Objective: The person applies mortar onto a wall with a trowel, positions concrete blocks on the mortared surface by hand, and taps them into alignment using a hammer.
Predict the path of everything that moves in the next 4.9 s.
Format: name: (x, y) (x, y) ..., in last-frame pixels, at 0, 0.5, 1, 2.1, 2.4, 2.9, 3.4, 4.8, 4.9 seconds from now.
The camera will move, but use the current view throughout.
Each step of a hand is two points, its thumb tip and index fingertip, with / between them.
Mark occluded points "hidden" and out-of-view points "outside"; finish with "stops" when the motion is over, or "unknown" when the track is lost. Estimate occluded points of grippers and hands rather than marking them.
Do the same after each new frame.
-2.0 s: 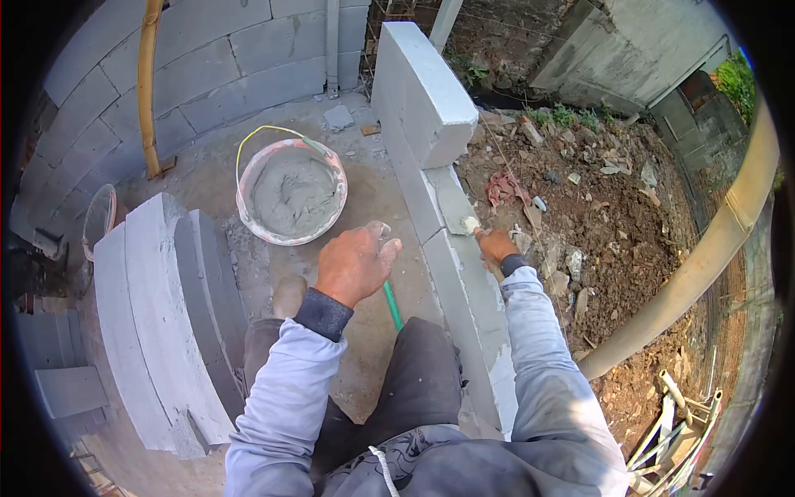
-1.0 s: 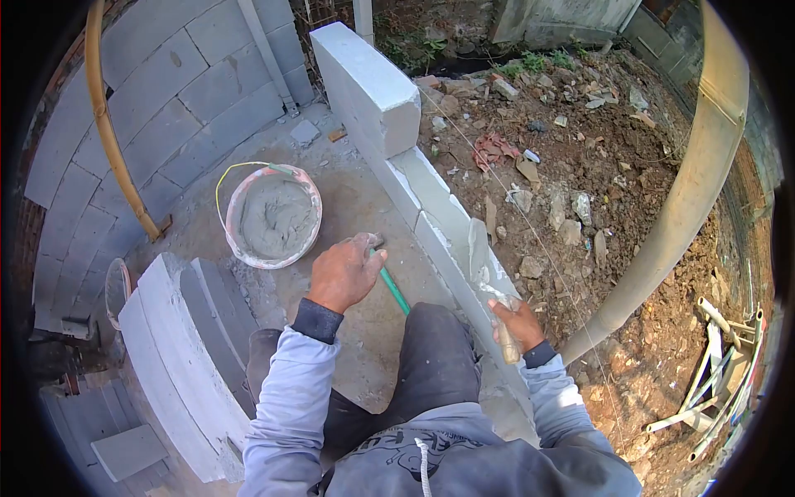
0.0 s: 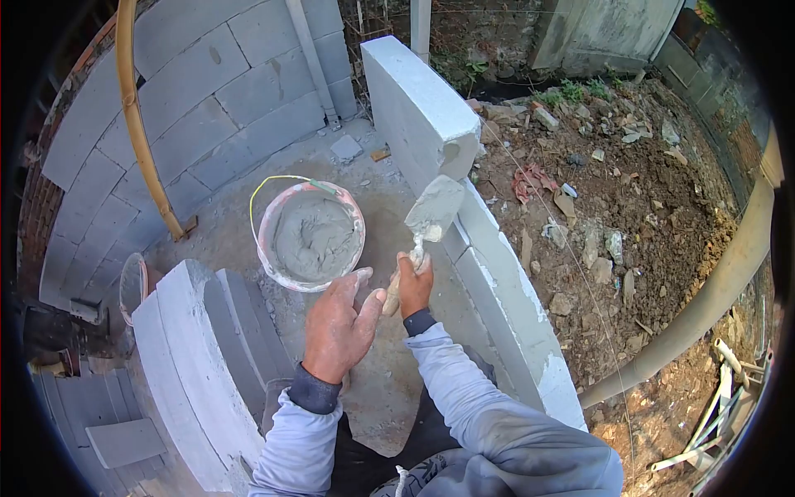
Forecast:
trowel with wooden handle: (425, 234) (415, 186) (320, 217) (316, 247) (332, 244) (338, 257) (369, 251) (432, 232) (444, 219)
left hand: (380, 296)/(365, 275) (357, 324)/(342, 302) (325, 304)/(307, 285) (334, 311)/(318, 296) (321, 307)/(304, 294) (357, 302)/(342, 284) (359, 299)/(343, 282) (374, 309)/(360, 293) (374, 310)/(362, 294)
right hand: (402, 254)/(408, 256) (385, 172)/(409, 185) (303, 259)/(319, 235) (327, 269)/(341, 258) (341, 287)/(346, 276) (348, 302)/(347, 291) (373, 290)/(362, 284) (393, 231)/(407, 234) (406, 215)/(417, 219)

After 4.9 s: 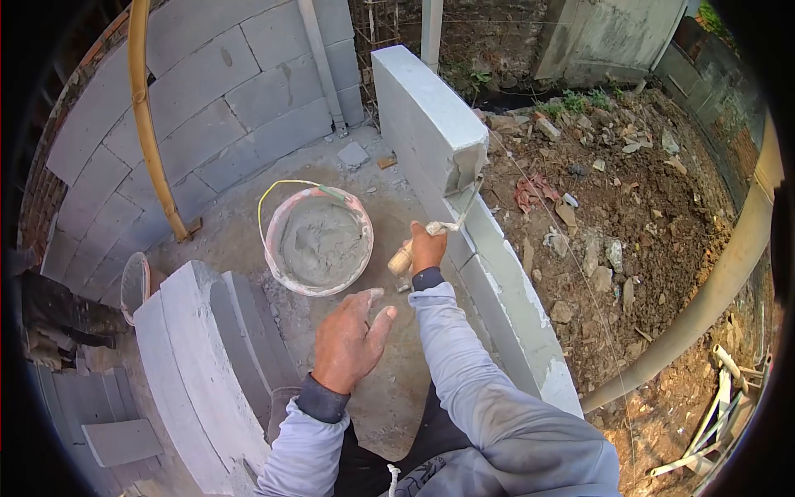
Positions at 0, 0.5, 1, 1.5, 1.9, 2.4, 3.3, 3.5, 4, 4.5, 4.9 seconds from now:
trowel with wooden handle: (452, 226) (430, 228) (442, 216) (456, 221) (435, 219) (472, 224) (517, 288) (521, 266) (508, 244) (524, 259) (480, 239)
left hand: (390, 312)/(376, 297) (400, 309)/(386, 294) (388, 317)/(374, 300) (392, 313)/(379, 293) (397, 310)/(385, 291) (398, 312)/(384, 292) (432, 314)/(421, 294) (435, 314)/(422, 294) (439, 317)/(428, 298) stops
right hand: (415, 222)/(425, 226) (390, 240)/(392, 244) (405, 209)/(412, 214) (416, 219)/(424, 225) (390, 231)/(409, 229) (442, 224)/(444, 228) (497, 312)/(504, 302) (507, 289)/(514, 281) (495, 269)/(502, 267) (518, 269)/(517, 276) (472, 237)/(469, 249)

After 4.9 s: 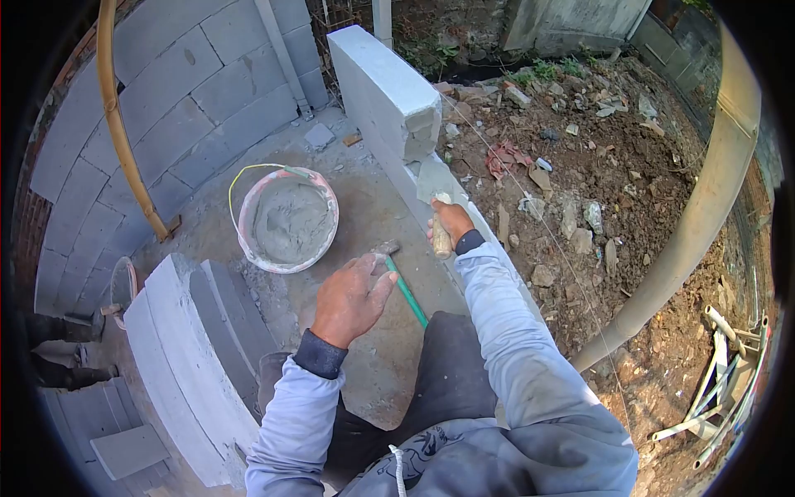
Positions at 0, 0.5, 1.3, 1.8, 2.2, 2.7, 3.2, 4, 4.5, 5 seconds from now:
trowel with wooden handle: (441, 201) (411, 250) (536, 283) (541, 311) (540, 319) (550, 303) (510, 370) (313, 229) stops
left hand: (390, 278)/(379, 260) (418, 283)/(409, 264) (452, 289)/(441, 273) (444, 299)/(435, 280) (450, 295)/(442, 273) (439, 296)/(427, 274) (434, 302)/(424, 284) (297, 210)/(291, 208) (310, 491)/(316, 489) (300, 465)/(311, 457)
right hand: (432, 200)/(432, 212) (406, 270)/(419, 270) (542, 278)/(537, 294) (532, 339)/(548, 325) (528, 349)/(538, 334) (536, 342)/(546, 333) (503, 394)/(508, 397) (322, 245)/(330, 228) (352, 358)/(365, 350) (171, 242)/(184, 248)

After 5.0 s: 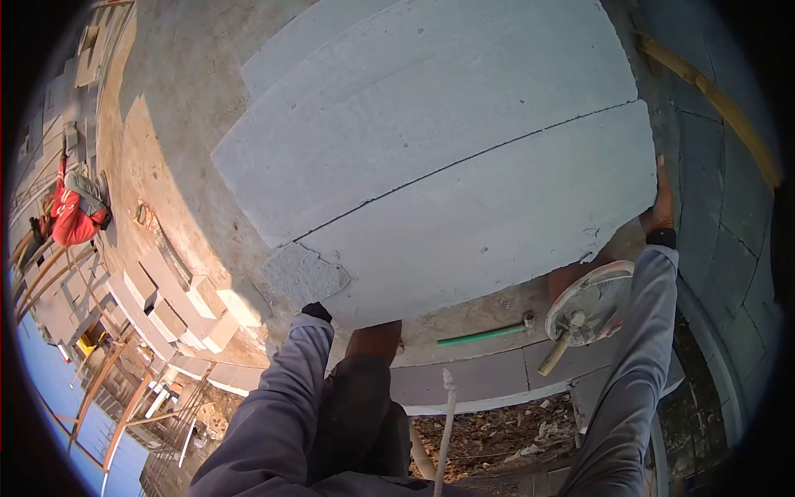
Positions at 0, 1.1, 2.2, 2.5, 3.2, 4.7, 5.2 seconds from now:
large gray concrete block: (491, 217) (331, 310) (389, 253) (373, 296) (399, 331) (476, 471) (502, 455)
left hand: (319, 266)/(330, 265) (242, 308)/(263, 301) (237, 284)/(246, 281) (235, 293)/(247, 291) (283, 306)/(276, 280) (462, 423)/(463, 406) (506, 413)/(499, 399)
right hand: (665, 165)/(645, 154) (565, 199)/(554, 204) (360, 355)/(425, 341) (289, 336)/(378, 338) (342, 346)/(408, 356) (422, 478)/(454, 490) (459, 462)/(482, 475)

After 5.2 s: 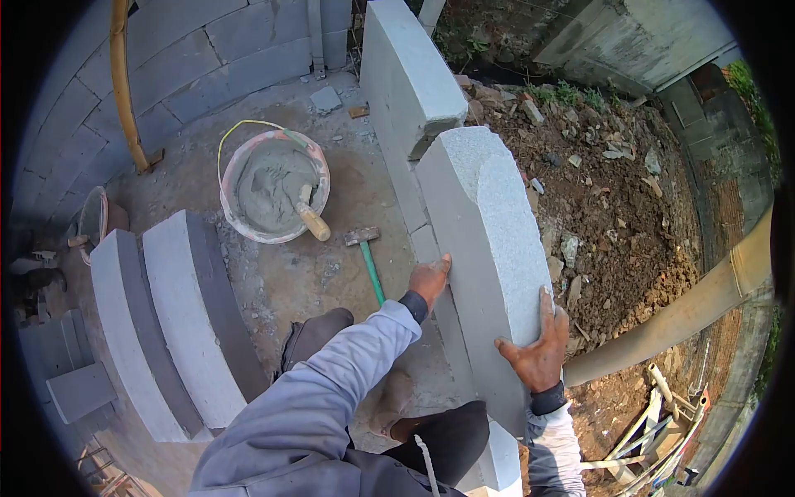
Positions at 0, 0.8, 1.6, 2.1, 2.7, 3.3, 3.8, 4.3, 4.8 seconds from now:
large gray concrete block: (487, 261) (476, 248) (476, 244) (473, 247) (477, 242) (477, 236) (483, 236) (479, 270) (477, 289)
left hand: (451, 255)/(446, 265) (444, 241)/(435, 257) (438, 233)/(435, 253) (441, 236)/(439, 252) (441, 233)/(438, 249) (440, 234)/(439, 256) (439, 232)/(434, 245) (439, 117)/(424, 129) (428, 113)/(408, 120)
right hand: (504, 344)/(548, 290) (490, 320)/(528, 272) (491, 313)/(527, 267) (490, 314)/(524, 268) (489, 313)/(524, 268) (488, 314)/(523, 269) (488, 310)/(525, 268) (513, 410)/(548, 412) (475, 393)/(495, 387)

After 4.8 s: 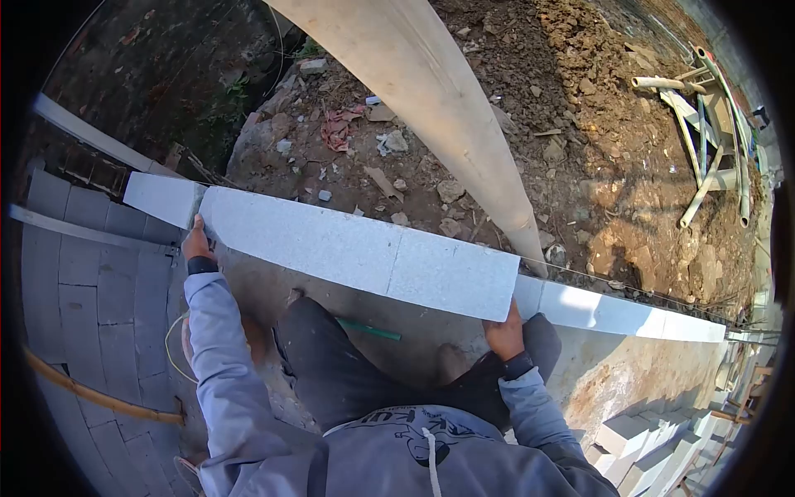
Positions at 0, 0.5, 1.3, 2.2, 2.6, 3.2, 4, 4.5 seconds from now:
large gray concrete block: (358, 255) (351, 265) (350, 269) (349, 256) (342, 247) (332, 237) (303, 253) (302, 254)
hammer with green handle: (358, 327) (358, 327) (358, 327) (358, 327) (358, 327) (320, 315) (332, 349) (264, 251)
left hand: (198, 213)/(204, 227) (193, 216)/(201, 229) (191, 218)/(198, 229) (196, 217)/(200, 229) (199, 216)/(201, 224) (202, 217)/(204, 230) (245, 224)/(216, 210) (247, 223)/(218, 210)
right hand: (476, 318)/(492, 291) (470, 305)/(486, 271) (469, 302)/(490, 266) (469, 303)/(472, 284) (475, 321)/(481, 299) (372, 340)/(372, 327) (391, 391)/(394, 376) (291, 296)/(307, 273)

